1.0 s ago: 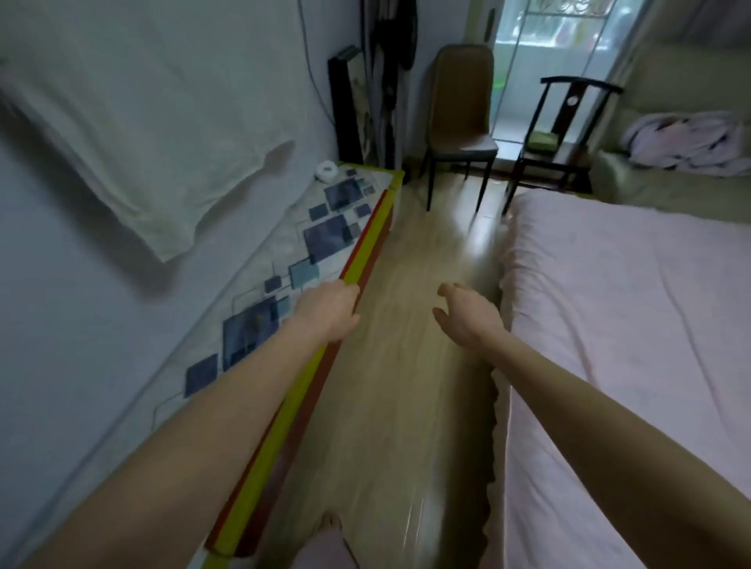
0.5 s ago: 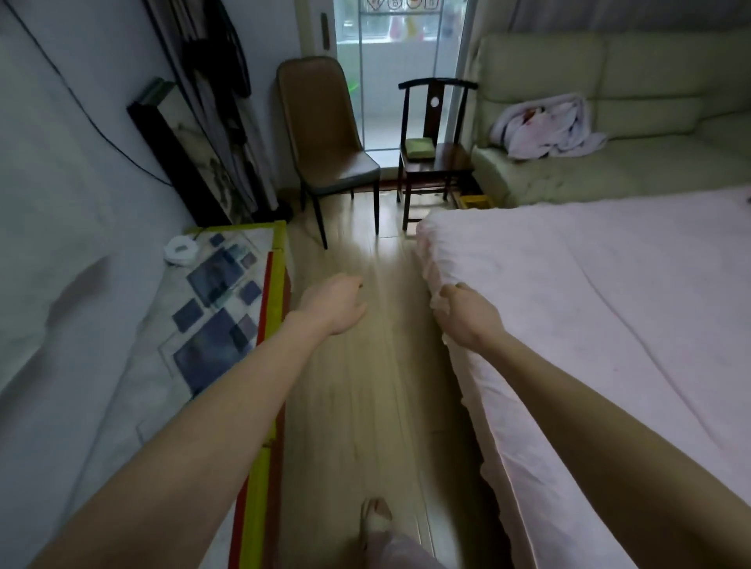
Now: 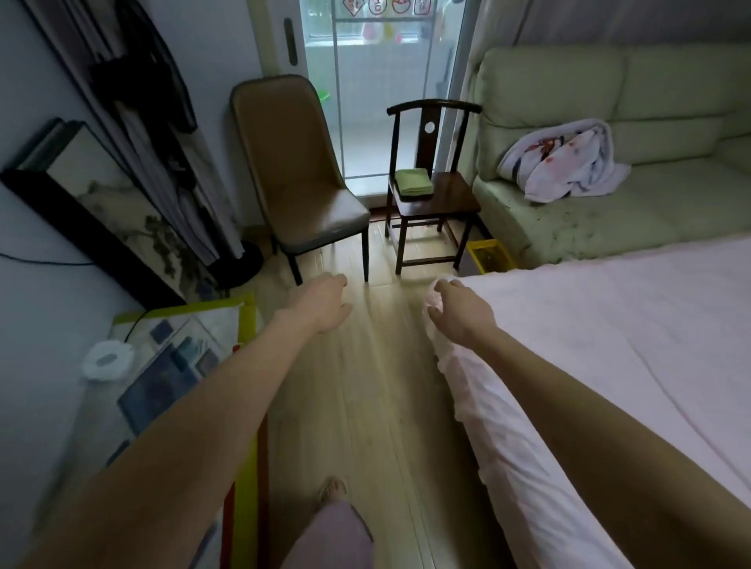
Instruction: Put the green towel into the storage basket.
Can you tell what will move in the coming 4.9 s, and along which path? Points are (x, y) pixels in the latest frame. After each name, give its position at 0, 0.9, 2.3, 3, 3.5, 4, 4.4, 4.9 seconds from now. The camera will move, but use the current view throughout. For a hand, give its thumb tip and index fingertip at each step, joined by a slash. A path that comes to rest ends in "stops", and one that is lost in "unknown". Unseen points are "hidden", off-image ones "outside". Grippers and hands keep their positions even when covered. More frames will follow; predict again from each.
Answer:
folded green towel: (413, 182) (413, 182) (431, 167) (493, 175) (466, 343) outside hidden hidden
left hand: (349, 301)/(342, 283) (392, 136)/(389, 130) (428, 151)/(424, 156) (507, 158)/(507, 167) (503, 321)/(505, 334) outside unknown
right hand: (428, 304)/(433, 286) (429, 140)/(435, 140) (440, 161)/(439, 177) (505, 170)/(498, 182) (468, 353)/(456, 370) outside unknown

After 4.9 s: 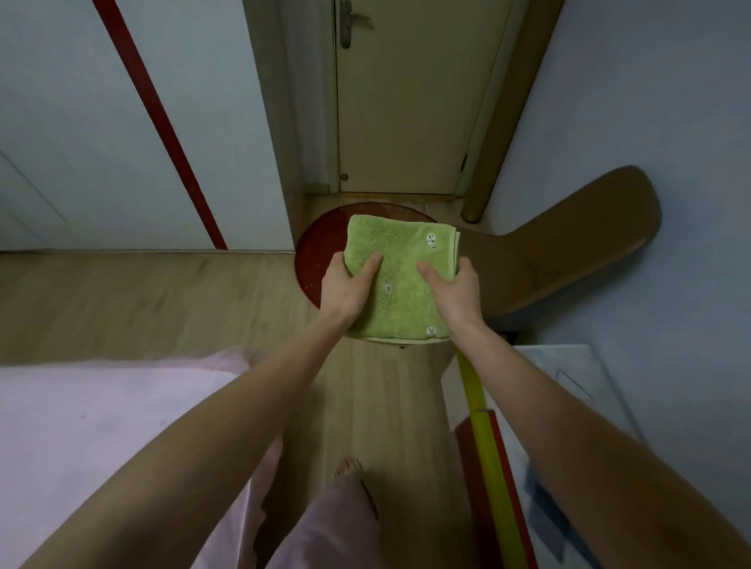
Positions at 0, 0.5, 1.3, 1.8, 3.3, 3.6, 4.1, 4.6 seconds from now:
folded green towel: (400, 279) (311, 120) outside outside outside outside outside outside
left hand: (380, 252)/(363, 254) (300, 114)/(288, 126) outside outside outside outside outside outside
right hand: (414, 257)/(443, 257) (324, 118)/(335, 118) outside outside outside outside outside outside

